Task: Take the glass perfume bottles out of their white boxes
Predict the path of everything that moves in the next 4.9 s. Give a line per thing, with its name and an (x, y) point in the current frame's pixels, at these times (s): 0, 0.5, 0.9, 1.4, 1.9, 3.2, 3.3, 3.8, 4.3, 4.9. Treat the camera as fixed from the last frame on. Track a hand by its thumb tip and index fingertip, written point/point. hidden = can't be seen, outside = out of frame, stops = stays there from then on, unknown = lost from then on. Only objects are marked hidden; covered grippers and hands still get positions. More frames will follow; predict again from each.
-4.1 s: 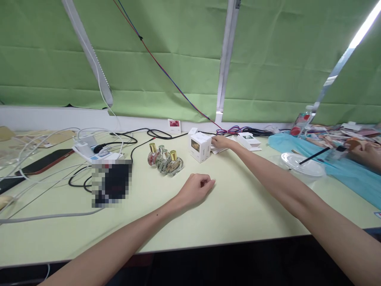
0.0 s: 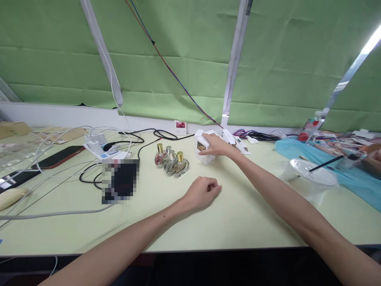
white perfume box with yellow flower picture: (205, 150) (203, 155) (206, 155) (216, 170) (215, 173) (210, 179) (211, 180) (202, 183) (200, 190) (209, 182)
left hand: (221, 186)/(212, 195) (220, 183)/(212, 193) (208, 163)/(206, 167) (207, 158)/(206, 165) (219, 164)/(206, 170) (203, 169)/(196, 167) (205, 168)/(196, 166) (189, 173)/(186, 170) (184, 184)/(180, 183) (194, 173)/(195, 179)
right hand: (199, 153)/(202, 138) (204, 154)/(197, 144) (206, 157)/(202, 153) (209, 186)/(209, 166) (207, 192)/(211, 158) (204, 200)/(205, 164) (205, 200)/(205, 164) (208, 207)/(203, 171) (208, 209)/(202, 174) (209, 206)/(205, 169)

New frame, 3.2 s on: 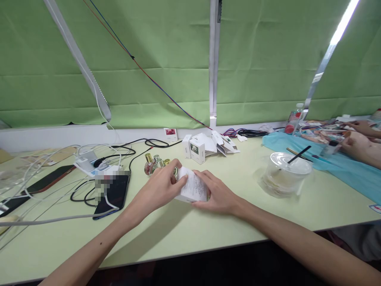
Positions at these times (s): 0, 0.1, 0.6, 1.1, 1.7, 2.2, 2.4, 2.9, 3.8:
white perfume box with yellow flower picture: (192, 186) (192, 186) (185, 190) (185, 196) (190, 189) (193, 189) (192, 188) (197, 191) (194, 188)
left hand: (188, 176)/(182, 174) (189, 175)/(181, 173) (174, 182)/(173, 178) (172, 193)/(170, 191) (178, 181)/(181, 187) (178, 189)/(181, 175) (180, 184)/(184, 175) (189, 191)/(200, 183) (189, 196)/(192, 184)
right hand: (193, 205)/(191, 170) (193, 206)/(192, 170) (197, 212)/(191, 177) (197, 214)/(190, 180) (197, 211)/(193, 175) (201, 205)/(193, 175) (203, 204)/(193, 174) (206, 201)/(193, 177) (206, 182)/(200, 171)

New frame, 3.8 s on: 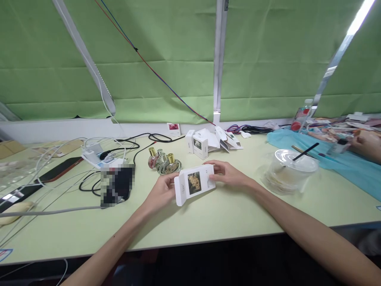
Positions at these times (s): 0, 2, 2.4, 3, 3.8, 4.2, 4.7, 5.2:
left hand: (191, 190)/(194, 178) (186, 193)/(187, 184) stops
right hand: (208, 176)/(202, 166) (207, 173)/(204, 169) (209, 173)/(204, 170) (209, 171)/(202, 174) (210, 170)/(204, 171) (210, 170)/(205, 171) (209, 171)/(207, 173) (210, 171)/(208, 173)

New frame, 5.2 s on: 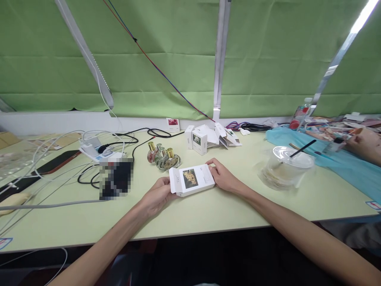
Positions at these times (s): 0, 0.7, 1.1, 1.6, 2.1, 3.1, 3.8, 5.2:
white perfume box with yellow flower picture: (194, 179) (194, 178) (194, 179) (194, 179) (194, 179) (195, 181) (195, 180) (208, 169)
left hand: (182, 188)/(185, 179) (184, 187)/(188, 179) (183, 187)/(187, 179) (184, 187)/(186, 179) (184, 188)/(187, 179) (184, 189)/(186, 180) (181, 186)/(179, 179) (203, 180)/(207, 175)
right hand: (208, 166)/(206, 168) (209, 167)/(205, 167) (208, 166)/(206, 167) (209, 171)/(206, 167) (211, 177)/(205, 166) (212, 180)/(207, 170) (220, 176)/(211, 169) (205, 190)/(202, 157)

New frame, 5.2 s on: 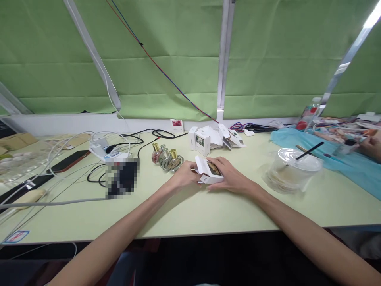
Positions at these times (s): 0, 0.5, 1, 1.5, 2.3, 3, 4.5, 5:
white perfume box with yellow flower picture: (211, 170) (214, 169) (220, 167) (220, 160) (222, 163) (222, 163) hidden hidden
white cardboard box liner: hidden (197, 174) (195, 174) (203, 170) (219, 155) (242, 148) (223, 153) (222, 153)
glass perfume bottle with gold cap: hidden hidden (178, 171) (194, 163) (208, 173) (199, 164) (180, 163) (180, 163)
left hand: (206, 181)/(210, 176) (203, 176)/(206, 173) (188, 174)/(186, 172) (197, 166)/(198, 166) (209, 163)/(209, 164) (197, 156)/(196, 157) (218, 156)/(219, 151) (218, 153)/(213, 151)
right hand: (208, 191)/(205, 158) (213, 187)/(208, 161) (218, 181)/(215, 160) (212, 172)/(210, 152) (217, 157)/(218, 160) (244, 144)/(246, 152) (233, 148)/(224, 146) (238, 146)/(222, 152)

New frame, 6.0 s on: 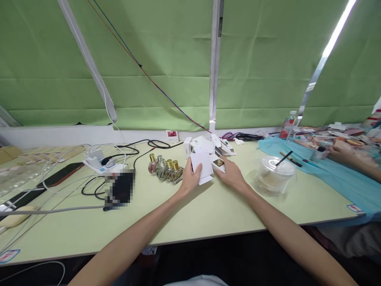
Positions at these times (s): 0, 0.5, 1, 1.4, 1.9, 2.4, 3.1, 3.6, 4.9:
white perfume box with yellow flower picture: (218, 164) (219, 159) (224, 152) (215, 149) (216, 153) (218, 154) (216, 153) (206, 157) (213, 150)
white cardboard box liner: (202, 167) (200, 168) (200, 166) (201, 169) (204, 169) (203, 165) (205, 169) (196, 162) (201, 169)
left hand: (202, 163)/(199, 158) (201, 165)/(198, 161) (201, 166)/(199, 162) (204, 171)/(201, 163) (205, 175)/(204, 165) (202, 172)/(199, 164) (205, 173)/(206, 162) (204, 176)/(203, 161) (198, 171)/(194, 159)
right hand: (217, 168)/(219, 157) (222, 158)/(220, 150) (230, 153)/(228, 150) (218, 160)/(221, 151) (214, 168)/(223, 157) (230, 154)/(231, 153) (227, 154)/(219, 159) (216, 158)/(213, 157) (217, 165)/(213, 155)

